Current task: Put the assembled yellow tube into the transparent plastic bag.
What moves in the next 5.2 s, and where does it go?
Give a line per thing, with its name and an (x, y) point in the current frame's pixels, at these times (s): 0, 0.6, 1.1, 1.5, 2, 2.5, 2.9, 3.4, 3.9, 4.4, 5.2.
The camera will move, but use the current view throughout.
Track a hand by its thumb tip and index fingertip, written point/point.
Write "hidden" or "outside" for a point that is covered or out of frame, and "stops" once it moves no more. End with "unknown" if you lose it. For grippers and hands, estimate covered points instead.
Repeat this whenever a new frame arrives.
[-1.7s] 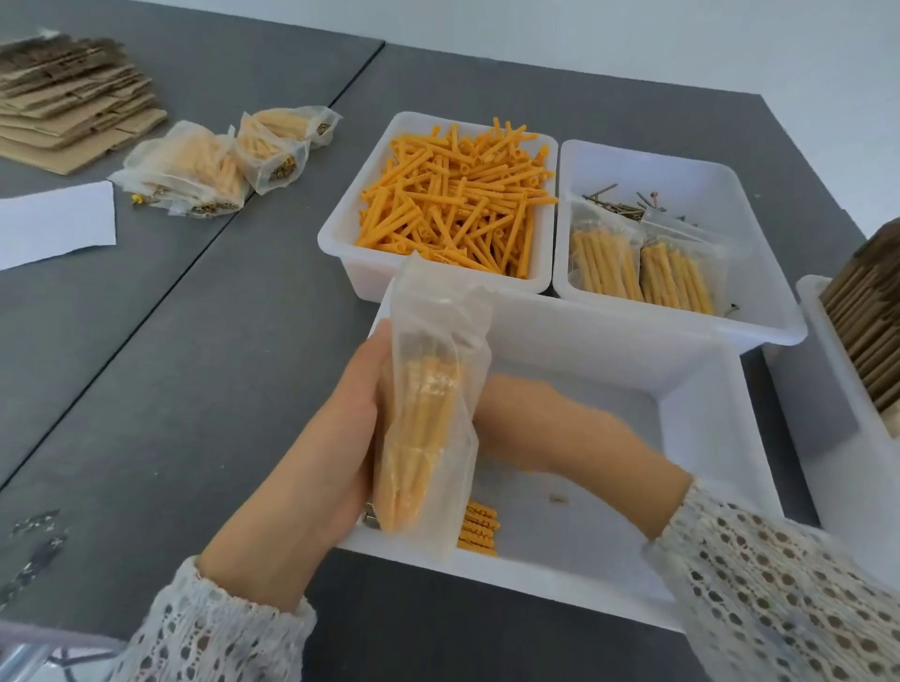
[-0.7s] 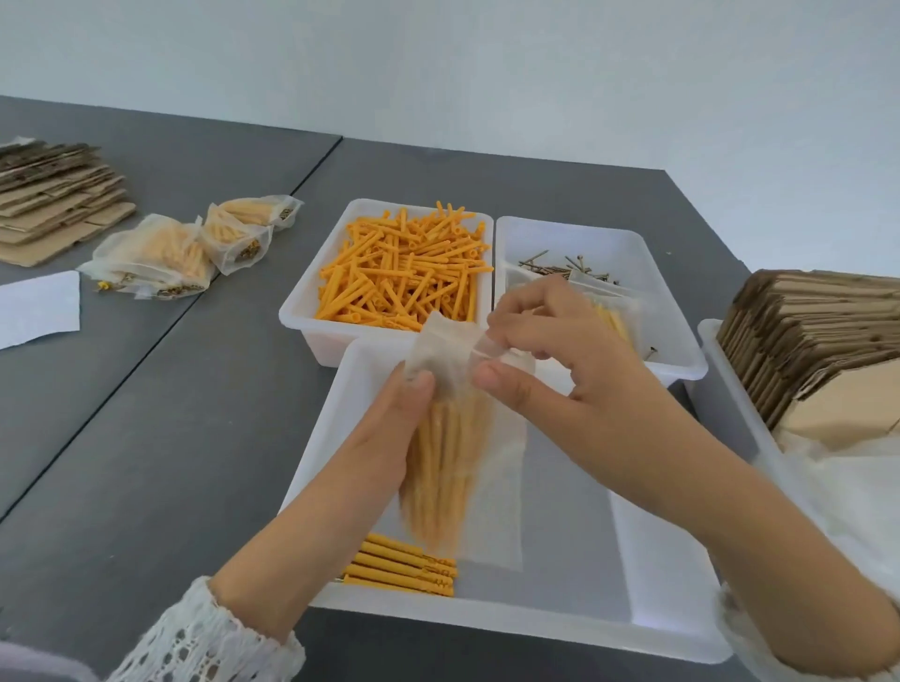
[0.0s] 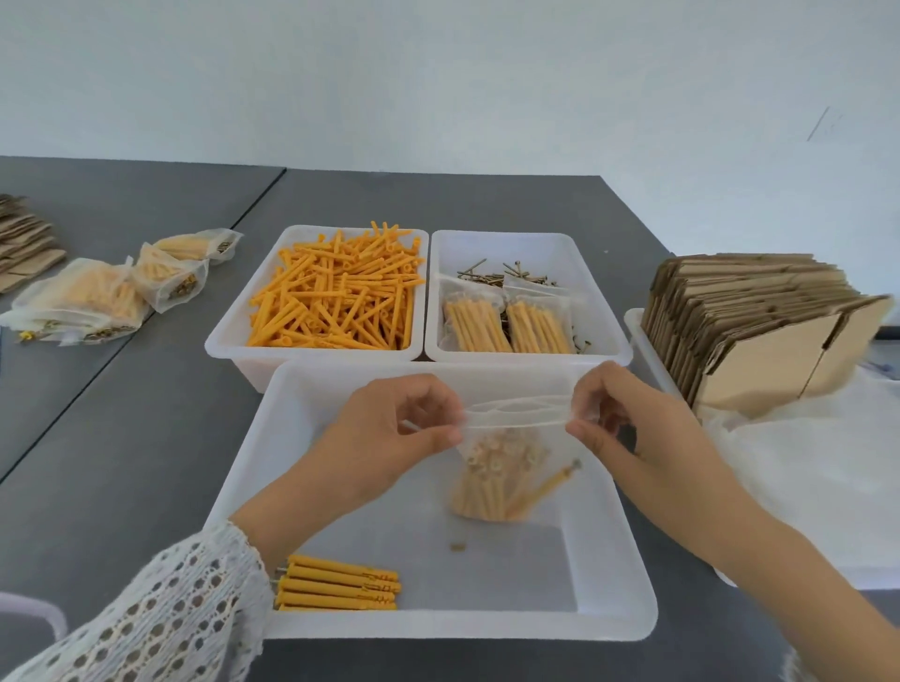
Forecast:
clear zip bag with many yellow tubes: (509, 464) (527, 463) (528, 468) (528, 472) (501, 488) (498, 505) (488, 522) (481, 531) (508, 535) (511, 541) (518, 546)
left hand: (461, 432)/(462, 421) (470, 399)/(477, 399) (474, 402)/(478, 407) (479, 410)/(487, 410) (490, 423)/(493, 427) (494, 440)/(488, 445) (499, 427)/(490, 445) (457, 425)/(452, 450) (446, 464)/(449, 473) (503, 491)/(504, 494) (551, 485)/(538, 484)
right hand: (567, 425)/(577, 418) (586, 422)/(594, 431) (596, 444)/(599, 450) (602, 437)/(608, 448) (506, 446)/(511, 408) (499, 433)/(500, 446) (553, 420)/(554, 437) (622, 441)/(619, 459) (606, 489)/(606, 509) (586, 517)/(582, 514) (559, 492)/(565, 500)

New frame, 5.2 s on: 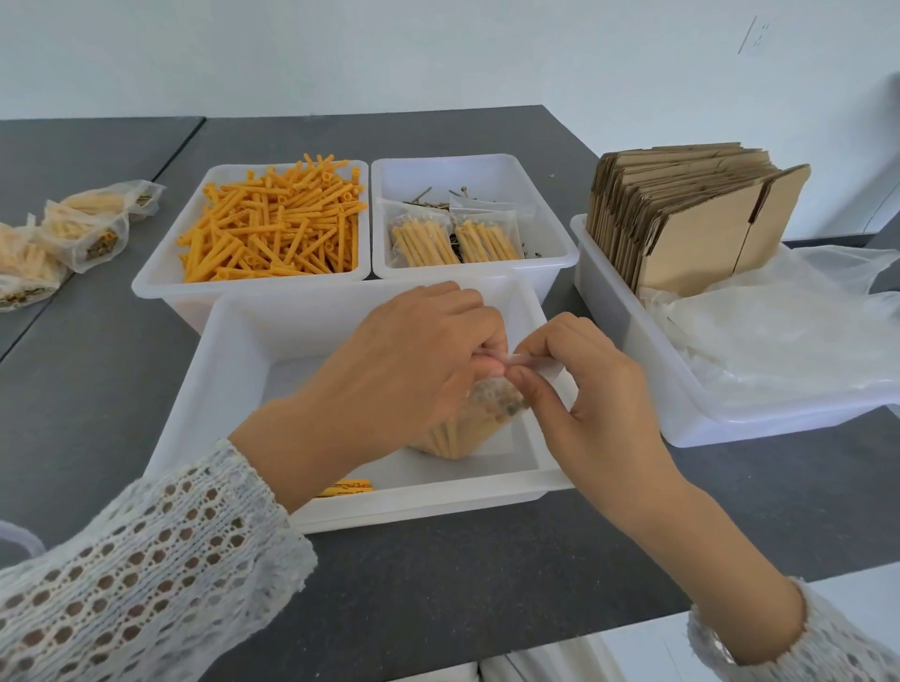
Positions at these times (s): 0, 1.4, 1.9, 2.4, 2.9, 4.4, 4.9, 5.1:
clear zip bag with many yellow tubes: (475, 415) (451, 202) (502, 224) (490, 227) stops
clear zip bag for a few yellow tubes: hidden (844, 324) (823, 315) (438, 398) (355, 362) (349, 255) (362, 288) (368, 290)
small bunch of yellow tubes with screws: hidden hidden hidden (289, 484) (289, 484) (289, 484) (271, 488) (272, 491)
left hand: (503, 359)/(490, 361) (463, 164)/(460, 166) (510, 228)/(515, 223) (477, 339)/(493, 360) (390, 308)/(366, 337) (363, 246)/(315, 188) (396, 312)/(366, 227) (389, 339)/(372, 245)
right hand: (512, 369)/(517, 372) (891, 388)/outside (822, 352)/(763, 346) (444, 490)/(401, 433) (397, 326)/(399, 298) (363, 369)/(385, 380) (284, 499)/(320, 480) (313, 494)/(336, 483)

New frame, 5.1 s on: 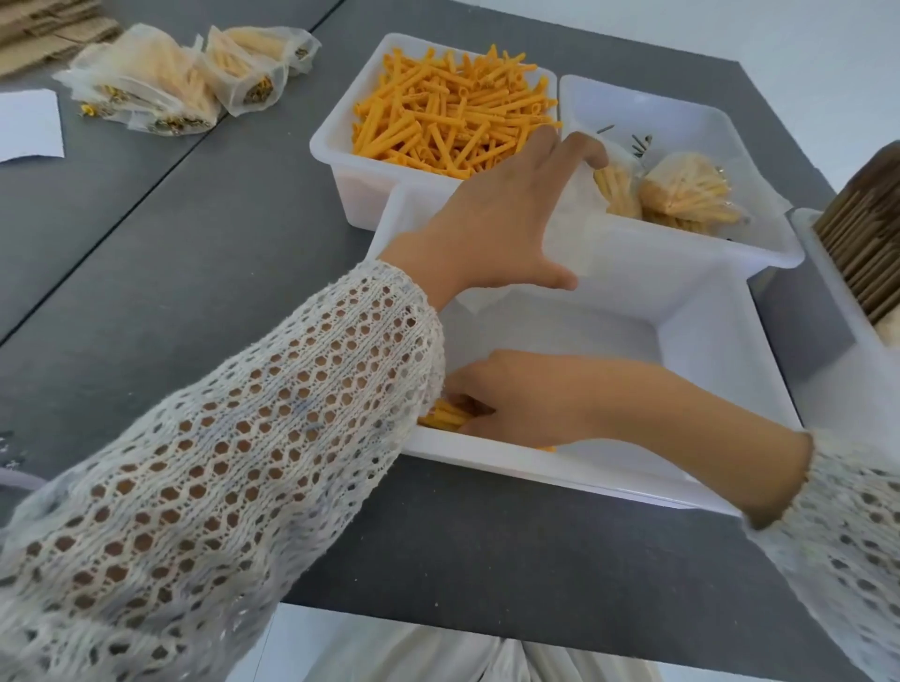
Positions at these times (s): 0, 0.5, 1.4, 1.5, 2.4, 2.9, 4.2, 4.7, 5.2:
clear zip bag for a few yellow tubes: (570, 225) (559, 231) (553, 222) (552, 219) (564, 230) (566, 241) (541, 219) (558, 218) (570, 200)
small bunch of yellow tubes with screws: (447, 415) (738, 116) (515, 258) (515, 254) hidden hidden hidden hidden hidden
small bunch of yellow tubes with screws: (454, 424) (454, 424) (454, 424) (454, 424) (742, 186) (547, 270) hidden hidden hidden
single yellow tube with screw: hidden hidden hidden hidden hidden (409, 433) (468, 414) (697, 116) (585, 230)
left hand: (572, 287)/(590, 172) (591, 245)/(592, 153) (602, 172)/(578, 118) (598, 171)/(573, 116) (610, 197)/(592, 128) (614, 192)/(596, 138) (527, 152)/(545, 128) (551, 149)/(572, 154) (554, 109)/(558, 121)
right hand: (453, 424)/(482, 422) (740, 94)/(729, 112) (472, 389)/(492, 385) (441, 434)/(462, 402) (754, 130)/(726, 170) (655, 95)/(623, 114) (473, 414)/(490, 407) (738, 93)/(732, 94) (608, 149)/(613, 176)

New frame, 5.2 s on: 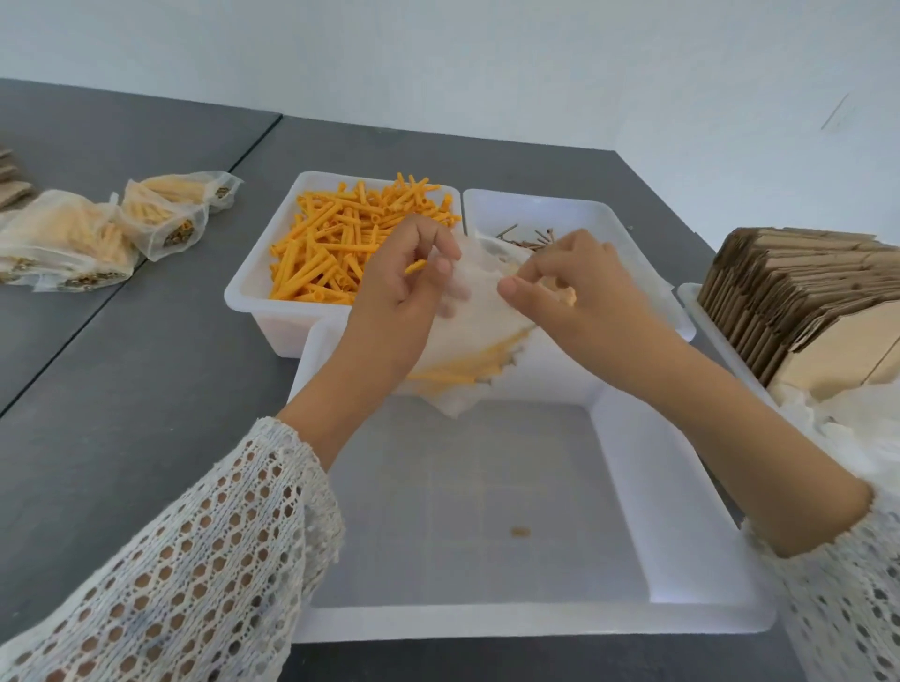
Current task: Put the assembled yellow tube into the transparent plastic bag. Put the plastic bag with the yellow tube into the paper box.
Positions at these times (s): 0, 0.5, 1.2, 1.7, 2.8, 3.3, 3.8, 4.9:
clear zip bag for a few yellow tubes: (475, 326) (520, 363) (490, 357) (494, 365) (614, 247) (600, 269) stops
large white plastic tray: (499, 485) (499, 485) (499, 485) (499, 485) (499, 485) (381, 468) (255, 451) (324, 479)
small brown cardboard box: (851, 352) (851, 352) (851, 352) (851, 352) (851, 352) (851, 352) (851, 352) outside
left hand: (445, 253)/(450, 263) (469, 310)/(469, 308) (471, 280)/(471, 292) (490, 293)/(484, 308) (566, 189)/(574, 182) (647, 189)/(612, 175) (376, 463)/(420, 453) (749, 482)/(758, 357)
right hand: (498, 282)/(509, 302) (579, 320)/(587, 302) (567, 343)/(571, 347) (495, 301)/(510, 317) (816, 586)/(827, 615) unknown

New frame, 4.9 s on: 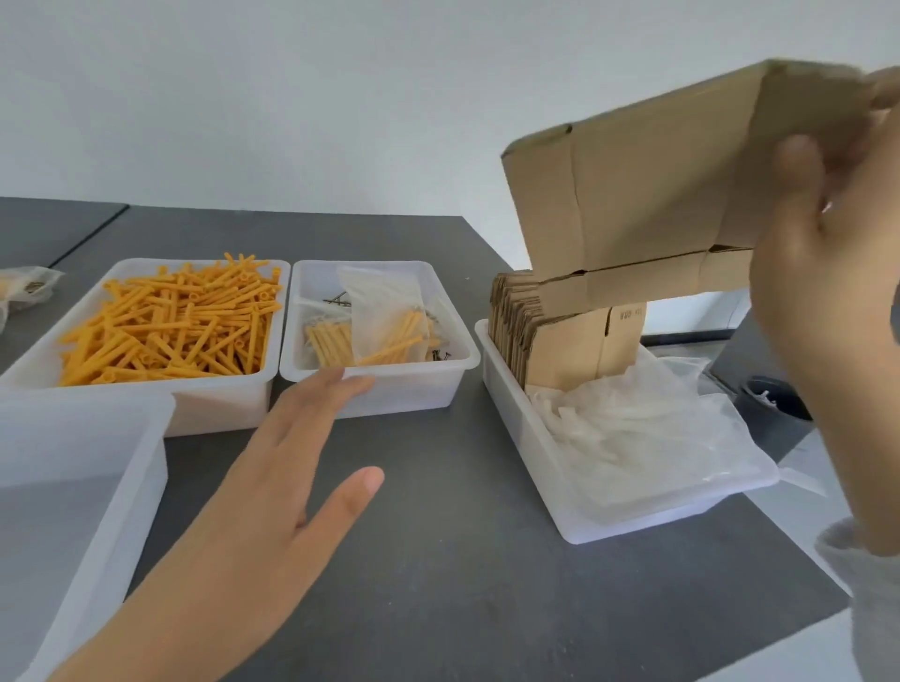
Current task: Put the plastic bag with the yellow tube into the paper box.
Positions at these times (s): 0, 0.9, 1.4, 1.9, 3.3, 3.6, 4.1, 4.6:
small brown cardboard box: (682, 190) (335, 464) (376, 477) (380, 480) (375, 489) (371, 482) (336, 401) (380, 487)
left hand: (384, 464)/(376, 368) (274, 456)/(235, 445) (281, 497)/(254, 406) (295, 487)/(304, 413) (302, 477)/(340, 411) (396, 483)/(377, 386) (273, 396)/(195, 326) (261, 477)/(271, 450)
right hand: (801, 154)/(796, 136) (470, 464)/(495, 444) (440, 470)/(461, 421) (445, 470)/(442, 418) (414, 434)/(394, 427) (418, 428)/(380, 409) (402, 561)/(451, 460) (387, 568)/(425, 448)

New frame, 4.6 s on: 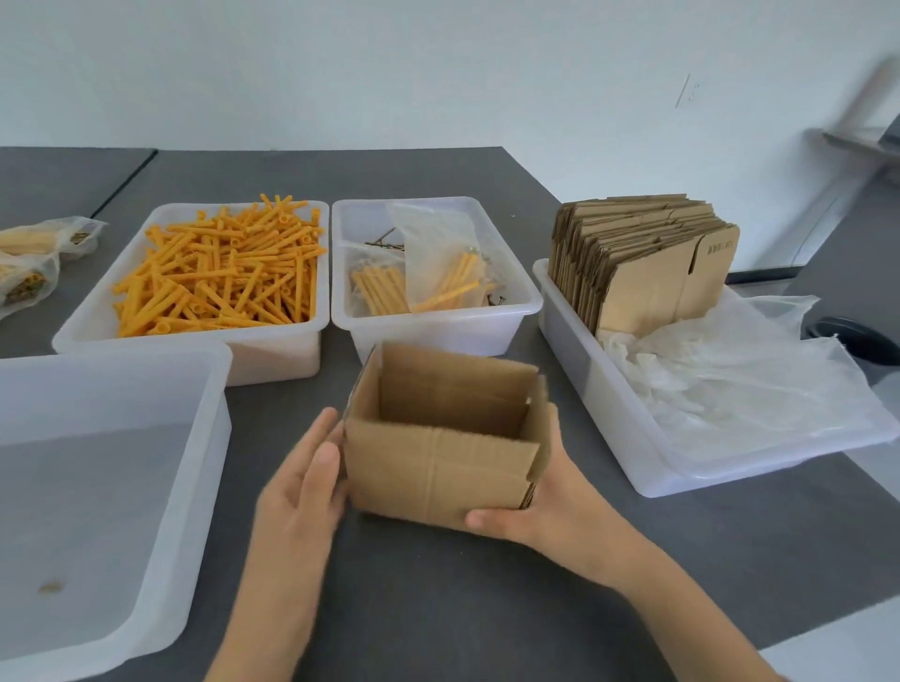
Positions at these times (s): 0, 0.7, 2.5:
small brown cardboard box: (444, 439) (417, 434) (412, 437)
left hand: (327, 430)/(333, 402) (413, 475)/(336, 353) (422, 480)/(337, 356)
right hand: (462, 522)/(493, 399) (450, 223)/(477, 201) unknown

